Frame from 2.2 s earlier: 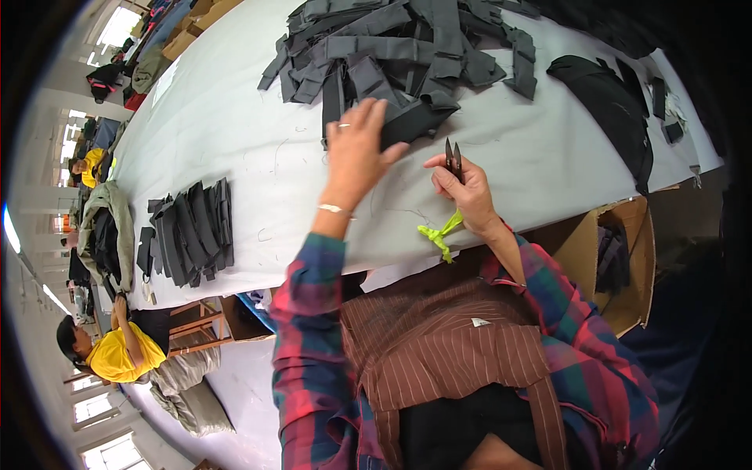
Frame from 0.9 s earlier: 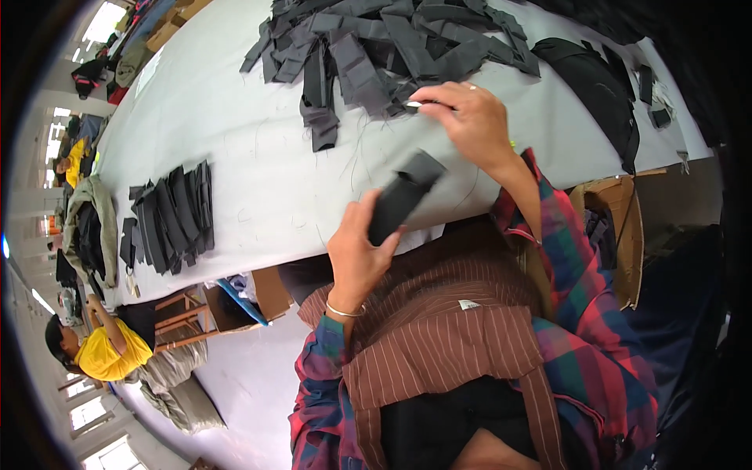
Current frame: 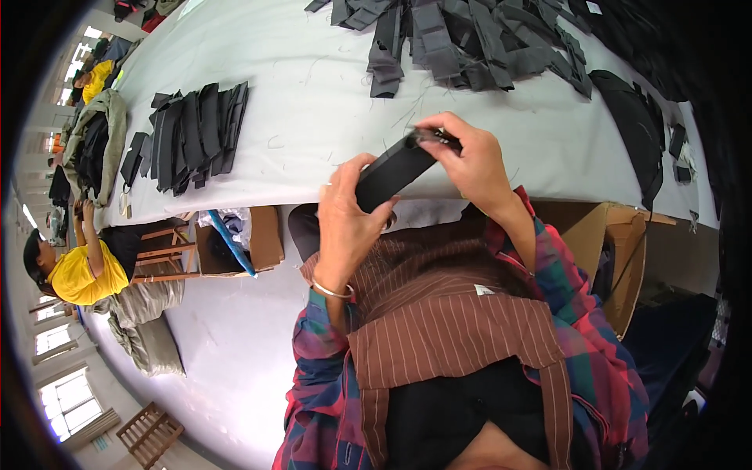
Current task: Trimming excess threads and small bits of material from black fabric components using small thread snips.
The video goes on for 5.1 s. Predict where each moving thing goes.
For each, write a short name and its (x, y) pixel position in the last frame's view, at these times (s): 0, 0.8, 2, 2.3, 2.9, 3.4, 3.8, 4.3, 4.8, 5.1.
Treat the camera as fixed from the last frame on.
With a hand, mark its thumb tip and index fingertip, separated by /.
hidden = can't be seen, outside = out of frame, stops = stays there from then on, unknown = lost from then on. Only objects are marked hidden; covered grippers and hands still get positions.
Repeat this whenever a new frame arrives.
black thread snips with neon green cord: (439, 137) (417, 188) (399, 160) (395, 174) (418, 143) (422, 144) (405, 153) (408, 160) (401, 205) (404, 180)
black fabric strip: (394, 172) (352, 150) (349, 144) (356, 148) (373, 179) (378, 185) (394, 190) (398, 195) (377, 177) (376, 194)
left hand: (392, 198)/(367, 160) (359, 169)/(365, 153) (376, 184)/(372, 167) (383, 191)/(378, 175) (390, 220)/(389, 206) (393, 225)/(392, 210) (408, 227)/(403, 209) (411, 229)/(409, 214) (385, 208)/(388, 191) (393, 219)/(392, 194)
right hand: (423, 147)/(427, 124) (402, 196)/(400, 184) (393, 166)/(391, 151) (385, 182)/(389, 170) (410, 150)/(414, 137) (412, 148)/(416, 137) (397, 155)/(402, 150) (400, 163)/(404, 157) (395, 217)/(376, 196) (395, 191)/(392, 181)

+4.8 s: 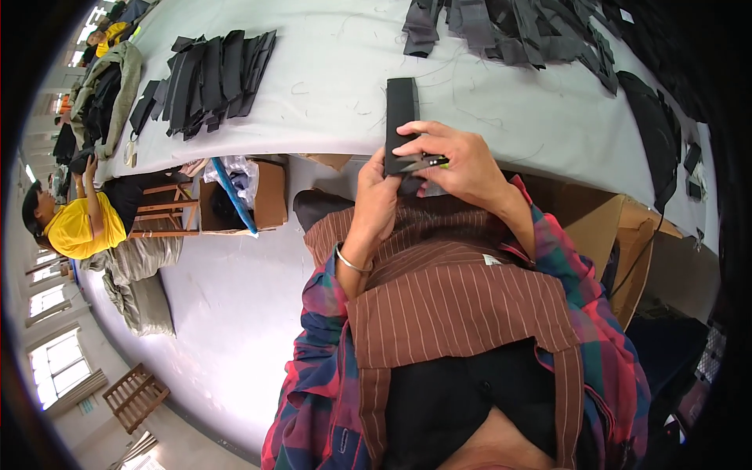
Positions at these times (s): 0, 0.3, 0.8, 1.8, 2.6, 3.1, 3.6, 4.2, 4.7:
black thread snips with neon green cord: (424, 161) (430, 137) (452, 101) (425, 139) (434, 135) (450, 122) (431, 138) stops
black fabric strip: (402, 132) (400, 147) (400, 150) (394, 145) (392, 133) (404, 108) (402, 109) stops
left hand: (407, 164)/(411, 148) (415, 175)/(415, 150) (399, 157)/(398, 161) (398, 162)/(384, 160) (385, 159)/(383, 150) (388, 148)/(386, 144) (390, 150)/(384, 147) (391, 149)/(385, 149) (394, 152)/(387, 154)
right hand: (416, 174)/(401, 149) (420, 146)/(418, 136) (425, 103)/(427, 111) (418, 148)/(420, 133) (426, 139)/(429, 128) (436, 127)/(436, 114) (426, 144)/(427, 132) stops

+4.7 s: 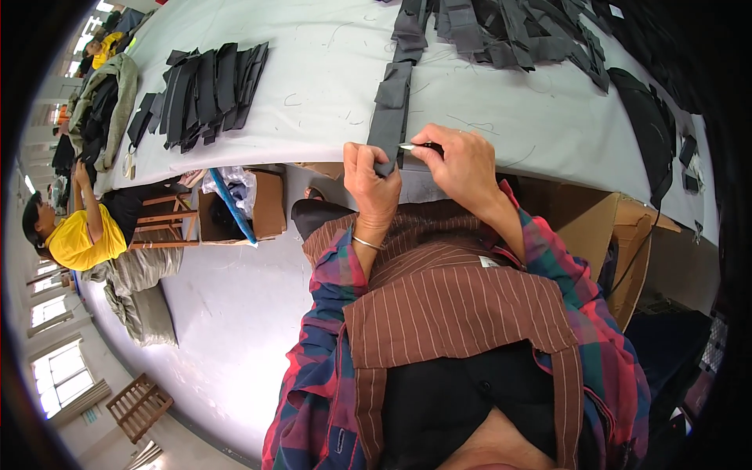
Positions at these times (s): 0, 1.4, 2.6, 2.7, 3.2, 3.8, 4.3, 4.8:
black thread snips with neon green cord: (423, 147) (398, 159) (431, 140) (432, 157) (437, 164) (446, 164) (443, 168) (413, 186)
black fabric strip: (389, 119) (363, 133) (363, 133) (359, 131) (362, 129) (373, 135) (366, 135) (348, 135)
left hand: (387, 160)/(380, 162) (366, 152)/(370, 140) (381, 151)/(370, 130) (379, 152)/(366, 131) (381, 153)/(368, 129) (380, 156)/(371, 129) (384, 160)/(374, 131) (376, 160)/(367, 137)
right hand: (416, 149)/(421, 140) (401, 178)/(383, 149) (421, 148)/(422, 131) (423, 167)/(424, 149) (426, 174)/(428, 165) (435, 177)/(437, 162) (437, 181)/(439, 166) (419, 197)/(423, 185)

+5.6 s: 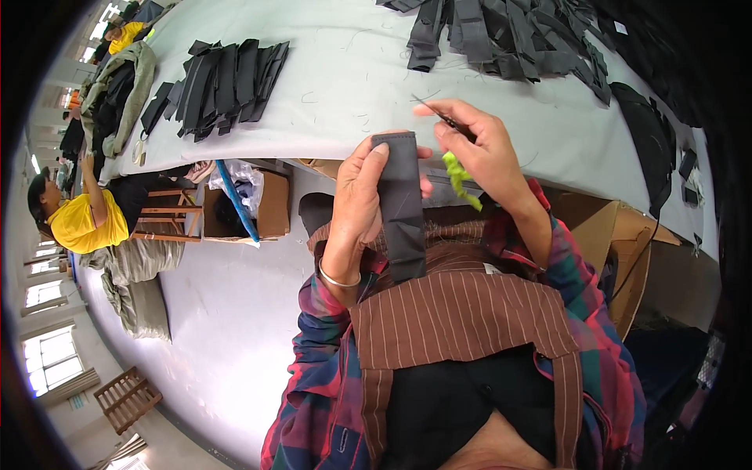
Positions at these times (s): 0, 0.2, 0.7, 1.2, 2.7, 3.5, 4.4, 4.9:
black thread snips with neon green cord: (449, 120) (440, 131) (436, 141) (432, 123) (411, 175) (400, 173) (451, 134) (431, 151)
left hand: (386, 144)/(410, 136) (377, 147)/(400, 142) (390, 153)/(407, 143) (383, 144)/(399, 147) (381, 150)/(396, 144) (372, 150)/(389, 154) (407, 182)/(391, 148) (388, 225)/(392, 185)
right hand: (434, 130)/(421, 114) (434, 139)/(426, 121) (437, 146)/(432, 133) (413, 130)/(416, 128) (407, 184)/(409, 176) (393, 179)/(401, 173) (432, 138)/(422, 118) (416, 172)/(407, 170)

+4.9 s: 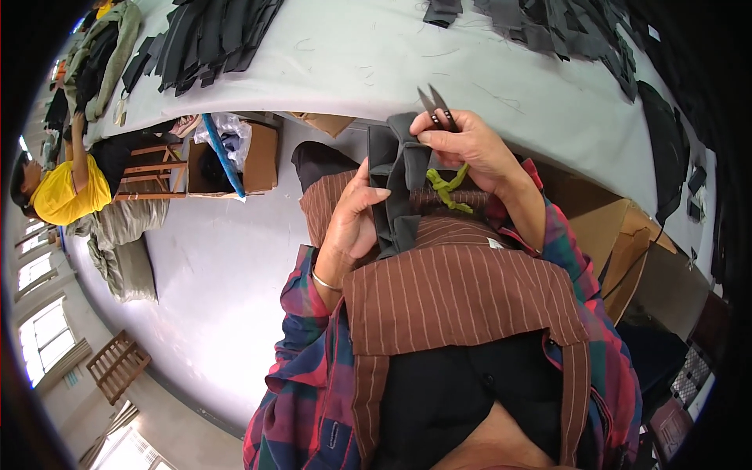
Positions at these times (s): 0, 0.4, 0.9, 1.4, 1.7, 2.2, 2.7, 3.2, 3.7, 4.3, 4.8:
black thread snips with neon green cord: (439, 115) (438, 132) (433, 149) (433, 151) (478, 112) (438, 127) (444, 118) (471, 111) (428, 158) (438, 104) (432, 103)
black fabric strip: (397, 184) (383, 174) (395, 170) (401, 171) (400, 144) (368, 131) (392, 149) (389, 96) (361, 118) (400, 160) (407, 179)
left hand: (384, 193)/(391, 147) (365, 176)/(376, 135) (386, 181)/(381, 114) (391, 179)/(391, 116) (387, 170)/(386, 118) (353, 161)/(353, 108) (374, 168)/(390, 109) (328, 134)/(289, 105) (340, 114)/(338, 88) (387, 140)/(364, 96) (400, 167)/(390, 112)
right hand: (421, 136)/(411, 134) (423, 163)/(402, 138) (400, 155)/(398, 130) (409, 155)/(415, 152) (446, 115)/(446, 96) (435, 140)/(431, 118) (424, 138)/(426, 98) (442, 120)/(444, 114) (407, 167)/(410, 155) (424, 111)/(424, 95) (428, 107)/(426, 91)

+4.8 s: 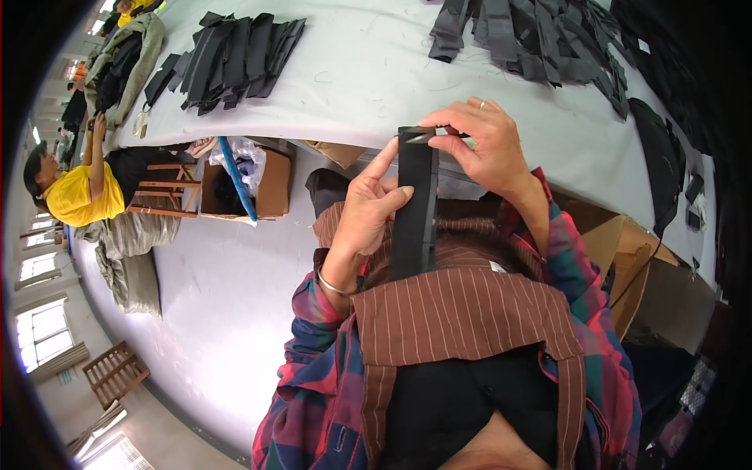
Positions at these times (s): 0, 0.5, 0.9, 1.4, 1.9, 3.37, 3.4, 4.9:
black thread snips with neon green cord: (437, 133) (441, 135) (440, 139) (440, 141) (443, 155) (421, 247) (420, 247) (450, 170)
black fabric strip: (415, 204) (412, 211) (408, 214) (403, 215) (395, 211) (410, 212) (409, 212) (409, 199)
left hand: (409, 192)/(400, 142) (410, 202)/(410, 150) (411, 198)/(411, 151) (401, 200)/(406, 152) (395, 198)/(403, 157) (398, 200)/(403, 190) (398, 199)/(402, 188) (400, 186)/(398, 164)
right hand: (434, 137)/(432, 122) (441, 141)/(436, 130) (442, 143)/(443, 135) (446, 146)/(445, 133) (454, 150)/(426, 150) (431, 233)/(417, 231) (431, 235)/(415, 233) (443, 177)/(445, 169)

